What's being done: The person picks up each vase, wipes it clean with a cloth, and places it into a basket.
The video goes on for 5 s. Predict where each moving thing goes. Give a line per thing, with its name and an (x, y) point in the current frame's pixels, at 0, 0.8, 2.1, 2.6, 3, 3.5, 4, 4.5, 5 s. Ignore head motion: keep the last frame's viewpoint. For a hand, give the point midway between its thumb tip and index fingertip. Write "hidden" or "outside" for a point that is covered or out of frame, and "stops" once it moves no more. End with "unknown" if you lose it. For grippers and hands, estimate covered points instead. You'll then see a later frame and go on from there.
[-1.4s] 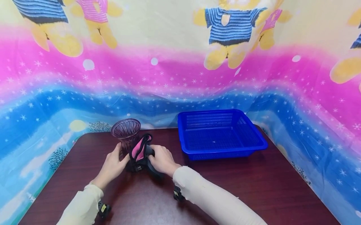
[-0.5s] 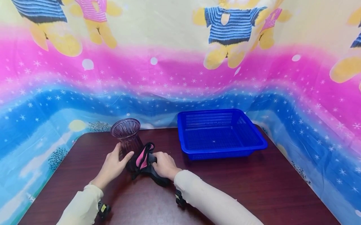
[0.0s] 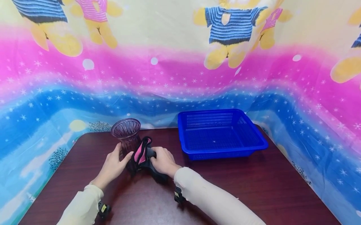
gray and pink cloth: (146, 159) (142, 149) (149, 165) (149, 164) (148, 165) (148, 165) (148, 166) (148, 165) (147, 160)
right hand: (151, 156) (147, 149) (153, 162) (153, 162) (153, 162) (153, 164) (153, 164) (153, 163) (150, 157)

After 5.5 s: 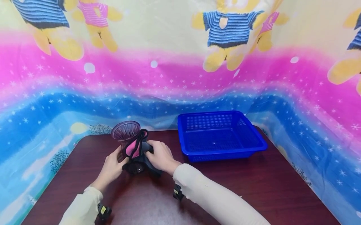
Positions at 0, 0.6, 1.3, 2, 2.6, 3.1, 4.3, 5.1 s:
gray and pink cloth: (142, 151) (143, 157) (147, 169) (143, 155) (142, 152) (147, 165) (143, 156) (143, 157)
right hand: (147, 151) (149, 157) (153, 168) (148, 154) (147, 152) (153, 166) (148, 154) (148, 155)

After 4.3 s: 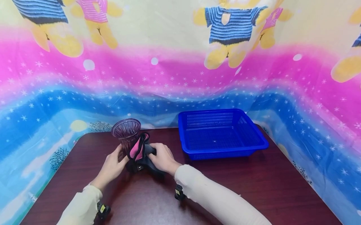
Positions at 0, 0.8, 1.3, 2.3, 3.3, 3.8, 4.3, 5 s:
gray and pink cloth: (144, 154) (144, 155) (147, 161) (143, 154) (147, 162) (149, 165) stops
right hand: (148, 152) (148, 154) (151, 160) (148, 151) (152, 161) (153, 164) stops

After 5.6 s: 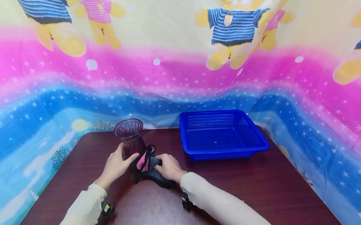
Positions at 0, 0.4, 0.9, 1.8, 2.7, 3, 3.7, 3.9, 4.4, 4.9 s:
gray and pink cloth: (150, 166) (150, 167) (151, 167) (150, 166) (146, 152) (144, 146) (149, 157) (150, 161) (151, 165) (151, 161)
right hand: (154, 166) (155, 165) (155, 165) (154, 165) (151, 150) (149, 146) (152, 156) (153, 160) (155, 164) (153, 157)

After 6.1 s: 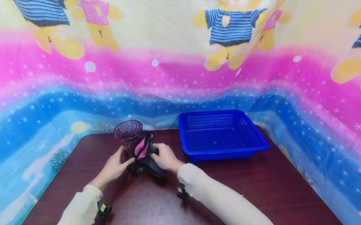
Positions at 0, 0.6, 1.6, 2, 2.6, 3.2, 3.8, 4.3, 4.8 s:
gray and pink cloth: (147, 153) (150, 164) (145, 149) (145, 149) (150, 162) (151, 163) (146, 152) (144, 147) (150, 161)
right hand: (150, 153) (154, 166) (147, 148) (147, 148) (153, 163) (153, 162) (149, 150) (146, 146) (152, 160)

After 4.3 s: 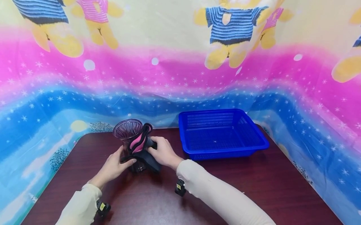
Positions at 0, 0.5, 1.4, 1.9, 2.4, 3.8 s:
gray and pink cloth: (144, 146) (150, 160) (151, 164) stops
right hand: (146, 145) (152, 159) (155, 164) stops

